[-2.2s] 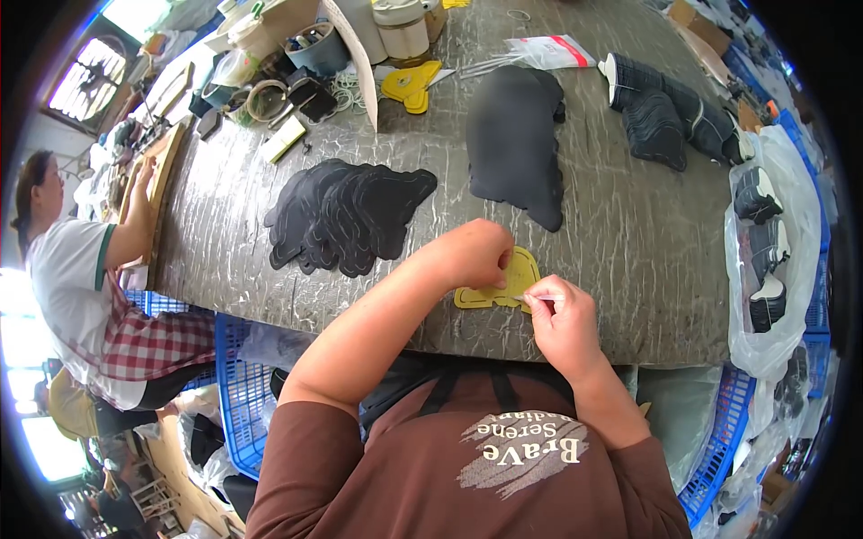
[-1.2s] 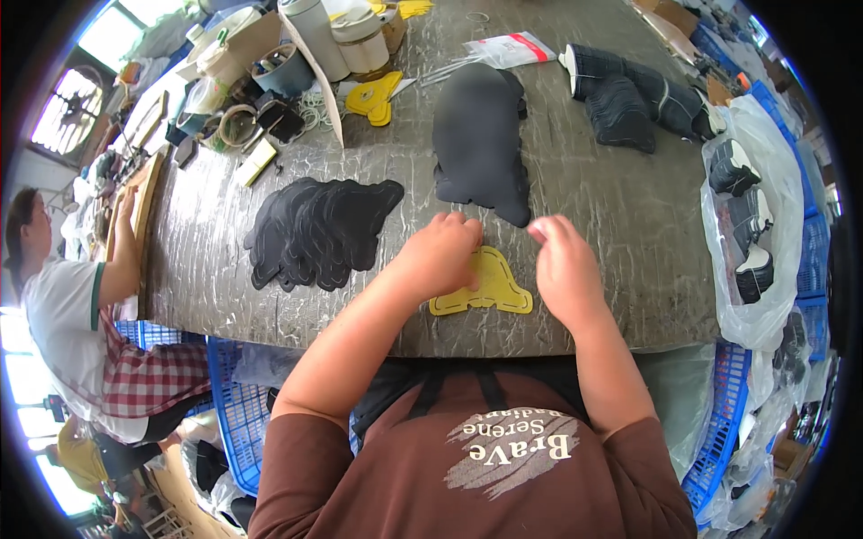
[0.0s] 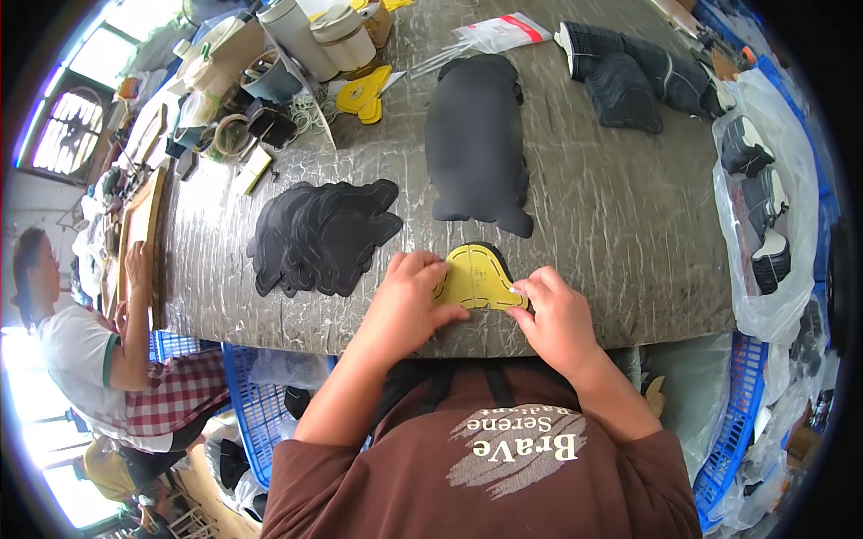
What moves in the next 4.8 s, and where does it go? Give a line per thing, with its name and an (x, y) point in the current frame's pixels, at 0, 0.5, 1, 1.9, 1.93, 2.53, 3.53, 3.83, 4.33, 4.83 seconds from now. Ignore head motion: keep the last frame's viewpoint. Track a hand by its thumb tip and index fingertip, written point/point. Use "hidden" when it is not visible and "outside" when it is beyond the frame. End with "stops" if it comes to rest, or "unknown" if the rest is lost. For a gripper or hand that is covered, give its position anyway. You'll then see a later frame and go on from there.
yellow slotted template: (476, 280) (478, 278) (479, 275) (456, 281) (454, 281) hidden (482, 274) stops
thin white marking pen: (518, 290) (516, 291) (518, 291) (466, 270) (466, 269) (495, 229) (525, 245) (533, 264) (544, 287) (534, 288)
left hand: (454, 299)/(446, 272) (448, 310)/(448, 290) (468, 325)/(474, 298) (508, 362)/(488, 303) (509, 361)/(487, 302) unknown
right hand: (512, 315)/(518, 291) (509, 313)/(518, 290) (514, 310)/(520, 290) (457, 275)/(461, 271) (458, 273)/(463, 268) (480, 235)/(489, 232) (521, 244)/(525, 244) (527, 263)/(531, 265) (540, 285)/(543, 286) (533, 291)/(537, 290)

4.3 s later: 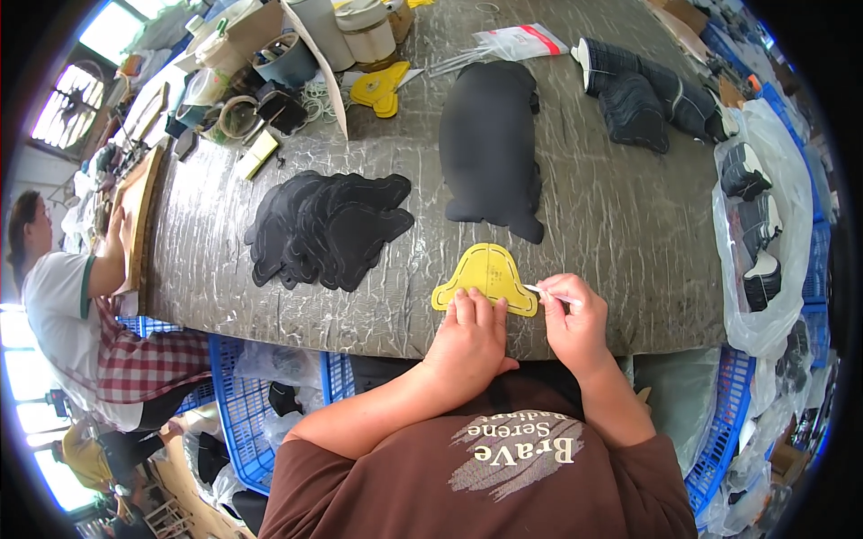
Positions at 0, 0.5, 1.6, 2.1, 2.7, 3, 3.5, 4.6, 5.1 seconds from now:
thin white marking pen: (549, 294) (540, 294) (544, 307) (472, 315) (496, 302) (512, 297) (500, 300) (543, 307) (535, 213)
left hand: (507, 365)/(496, 303) (506, 366)/(495, 304) (469, 286)/(473, 275) (473, 287)/(475, 275) (474, 289)/(476, 276) (472, 288)/(476, 275) (472, 288)/(475, 276) (471, 289)/(474, 275) (465, 274)/(462, 237)
right hand: (545, 292)/(549, 293) (539, 297)/(543, 296) (531, 309)/(540, 309) (460, 312)/(464, 309) (489, 302)/(496, 301) (499, 297)/(507, 295) (494, 299)/(504, 298) (539, 306)/(545, 307) (531, 239)/(540, 217)

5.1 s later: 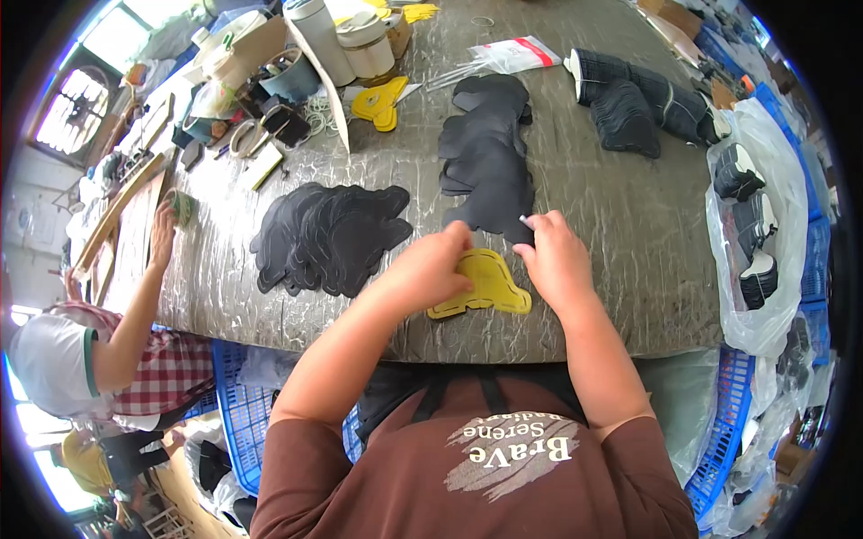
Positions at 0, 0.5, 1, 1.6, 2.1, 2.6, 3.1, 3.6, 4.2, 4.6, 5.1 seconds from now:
yellow slotted template: (485, 286) (442, 281) (468, 293) (470, 292) (470, 292) (469, 290) (448, 297) (449, 296) (469, 291) stops
thin white marking pen: (526, 221) (511, 292) (507, 305) (508, 306) (509, 307) (509, 303) (468, 284) (467, 278) (486, 248) (495, 248) (504, 250)
black leather piece: (494, 210) (486, 297) hidden hidden hidden hidden hidden hidden hidden hidden hidden
left hand: (460, 282)/(456, 246) (417, 274)/(412, 250) (443, 331)/(442, 306) (446, 330)/(449, 314) (447, 328)/(450, 315) (488, 365)/(480, 316) (496, 371)/(478, 324) (497, 369)/(479, 318) (497, 367)/(486, 314) stops
right hand: (523, 246)/(531, 225) (503, 326)/(512, 295) (503, 325)/(508, 302) (507, 325)/(510, 302) (507, 325)/(510, 303) (509, 321)/(511, 303) (455, 290)/(459, 288) (455, 283)/(461, 281) (471, 248)/(479, 250) (483, 246)/(494, 246) (494, 249)/(505, 248)

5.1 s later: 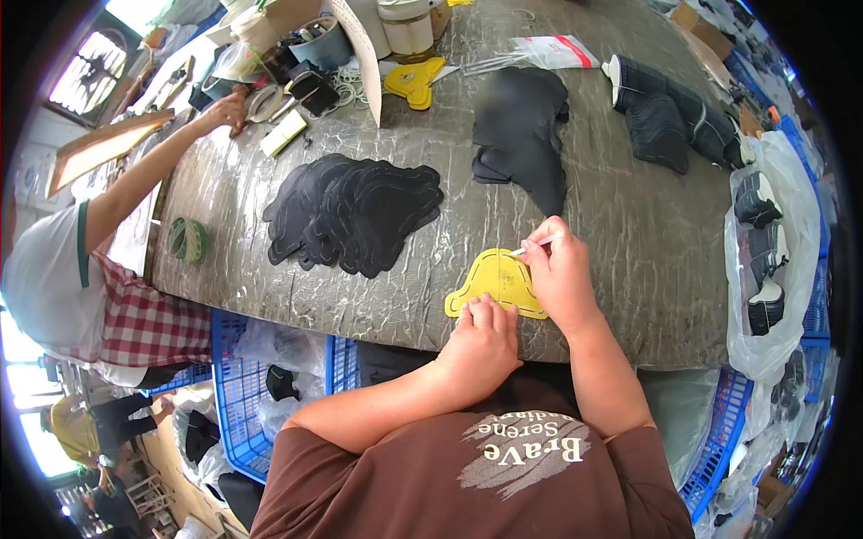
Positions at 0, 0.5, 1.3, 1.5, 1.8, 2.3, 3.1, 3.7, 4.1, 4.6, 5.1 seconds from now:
yellow slotted template: (496, 280) (496, 282) (496, 282) (512, 282) (501, 285) (508, 274) (501, 283) (500, 284) (501, 285) (502, 287) (479, 276)
thin white marking pen: (534, 245) (549, 280) (558, 323) (558, 322) (534, 314) (481, 309) (522, 294) (526, 301) (544, 306) (638, 319) (647, 401)
left hand: (511, 363)/(506, 309) (510, 362)/(504, 309) (510, 360)/(502, 309) (501, 314)/(490, 293) (481, 288)/(484, 273) (483, 288)/(485, 274) (483, 291)/(485, 274) (483, 290)/(485, 274) (484, 289)/(492, 260) (478, 284)/(494, 247) (459, 272)/(458, 237)
right hand: (524, 242)/(535, 244) (543, 278)/(550, 280) (552, 322)/(562, 324) (553, 319)/(562, 324) (529, 309)/(540, 310) (468, 312)/(478, 310) (511, 296)/(521, 293) (516, 298)/(527, 299) (538, 303)/(545, 305) (628, 305)/(626, 311) (756, 472)/(714, 501)

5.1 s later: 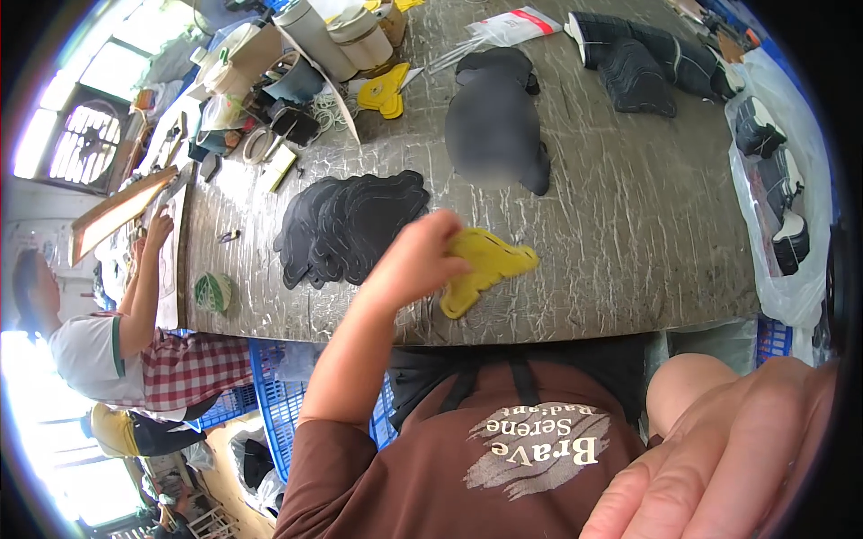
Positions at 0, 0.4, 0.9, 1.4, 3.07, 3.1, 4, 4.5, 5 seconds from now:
yellow slotted template: (481, 265) (318, 192) (287, 199) (373, 251) (416, 269) (416, 269) (496, 275) stops
thin white marking pen: (650, 372) (651, 461) outside outside (556, 206) (559, 207) (535, 280) (535, 278) (540, 256)
black leather piece: hidden (347, 190) (329, 210) stops
black leather piece: (508, 150) (508, 150) (508, 150) (508, 150) (507, 181) (510, 184) hidden hidden hidden
left hand: (461, 265)/(453, 232) (296, 199)/(299, 206) (256, 212)/(268, 201) (331, 260)/(340, 250) (373, 267)/(390, 257) (373, 264)/(390, 254) (472, 314)/(467, 292) (475, 316)/(476, 299) (527, 344)/(506, 291)

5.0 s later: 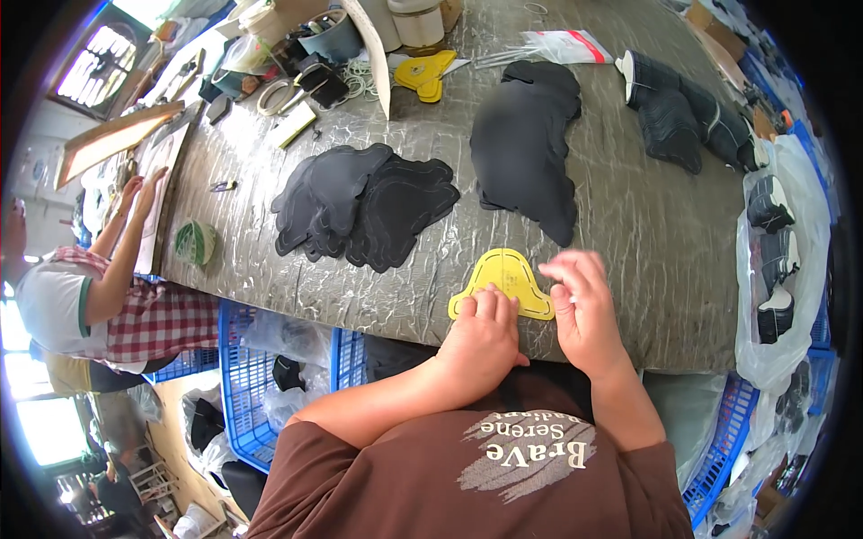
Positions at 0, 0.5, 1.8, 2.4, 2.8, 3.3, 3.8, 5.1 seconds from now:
yellow slotted template: (503, 280) (477, 286) (490, 284) (500, 280) (500, 281) stops
thin white marking pen: (553, 276) (495, 280) (512, 250) (535, 241) (532, 243) (542, 246) (562, 283) (514, 316)
left hand: (516, 357)/(506, 301) (521, 367)/(502, 319) (522, 363)/(504, 308) (519, 362)/(509, 302) (518, 362)/(508, 302) (518, 363)/(507, 302) (516, 363)/(506, 302) (489, 287)/(496, 272)
right hand: (543, 289)/(546, 277) (484, 290)/(487, 286) (497, 255)/(506, 253) (523, 241)/(531, 241) (519, 243)/(527, 241) (528, 247)/(539, 245) (548, 281)/(556, 281) (505, 318)/(515, 314)

